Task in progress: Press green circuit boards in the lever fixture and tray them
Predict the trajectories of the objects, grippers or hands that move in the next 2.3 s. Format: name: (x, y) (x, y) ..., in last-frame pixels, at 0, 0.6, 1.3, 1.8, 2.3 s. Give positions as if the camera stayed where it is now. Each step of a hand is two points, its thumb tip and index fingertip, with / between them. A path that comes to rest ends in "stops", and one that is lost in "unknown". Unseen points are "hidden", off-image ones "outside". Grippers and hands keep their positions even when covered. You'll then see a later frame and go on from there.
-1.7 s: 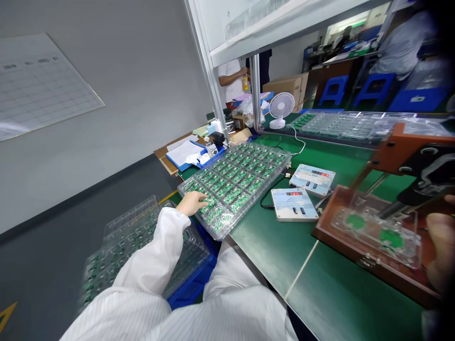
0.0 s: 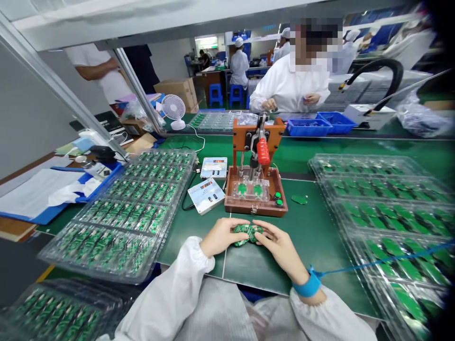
left hand: (248, 237)/(251, 224) (244, 235)/(248, 220) (249, 244)/(250, 231) (235, 224)/(219, 236) (233, 225)/(220, 237)
right hand: (255, 233)/(251, 224) (261, 231)/(258, 228) (264, 238)/(258, 227) (256, 168)/(254, 145) unknown

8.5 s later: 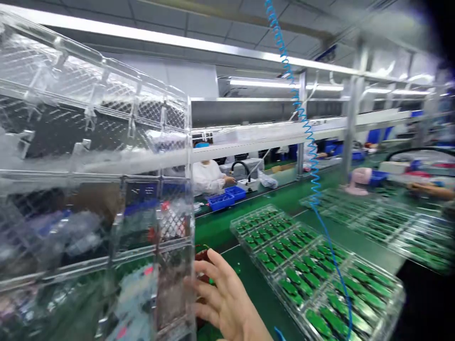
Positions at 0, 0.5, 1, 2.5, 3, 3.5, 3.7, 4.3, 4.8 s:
clear plastic tray: (100, 189) (205, 194) (284, 263) (309, 273) (296, 266) stops
green circuit board: hidden hidden hidden hidden hidden outside outside outside (168, 311)
green circuit board: hidden hidden hidden hidden outside outside outside outside (198, 293)
right hand: (219, 313)/(207, 250) (310, 265)/(298, 255) (354, 269)/(348, 262) unknown

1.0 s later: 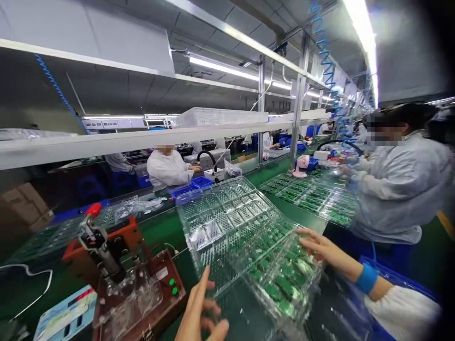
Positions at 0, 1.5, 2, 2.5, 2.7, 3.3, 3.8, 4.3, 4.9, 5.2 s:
clear plastic tray: (245, 246) (265, 249) (255, 247) stops
green circuit board: hidden hidden hidden outside outside outside outside (119, 329) stops
green circuit board: hidden hidden outside outside outside outside (149, 309) (148, 305) (145, 306) (141, 309)
left hand: (218, 319)/(203, 273) (219, 232)/(210, 225) (250, 298)/(243, 270) outside outside outside outside (122, 332)/(124, 325) outside outside

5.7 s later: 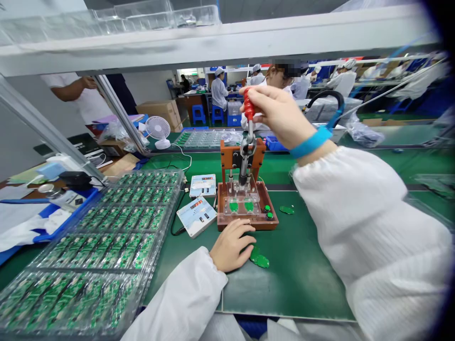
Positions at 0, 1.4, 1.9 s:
red-handled press lever: (249, 106) (249, 164) (252, 166)
left hand: (252, 245)/(256, 244) (218, 205)/(216, 196) (207, 220)/(208, 191)
right hand: (245, 96)/(237, 101) (252, 189)/(244, 175) (252, 189)/(243, 173)

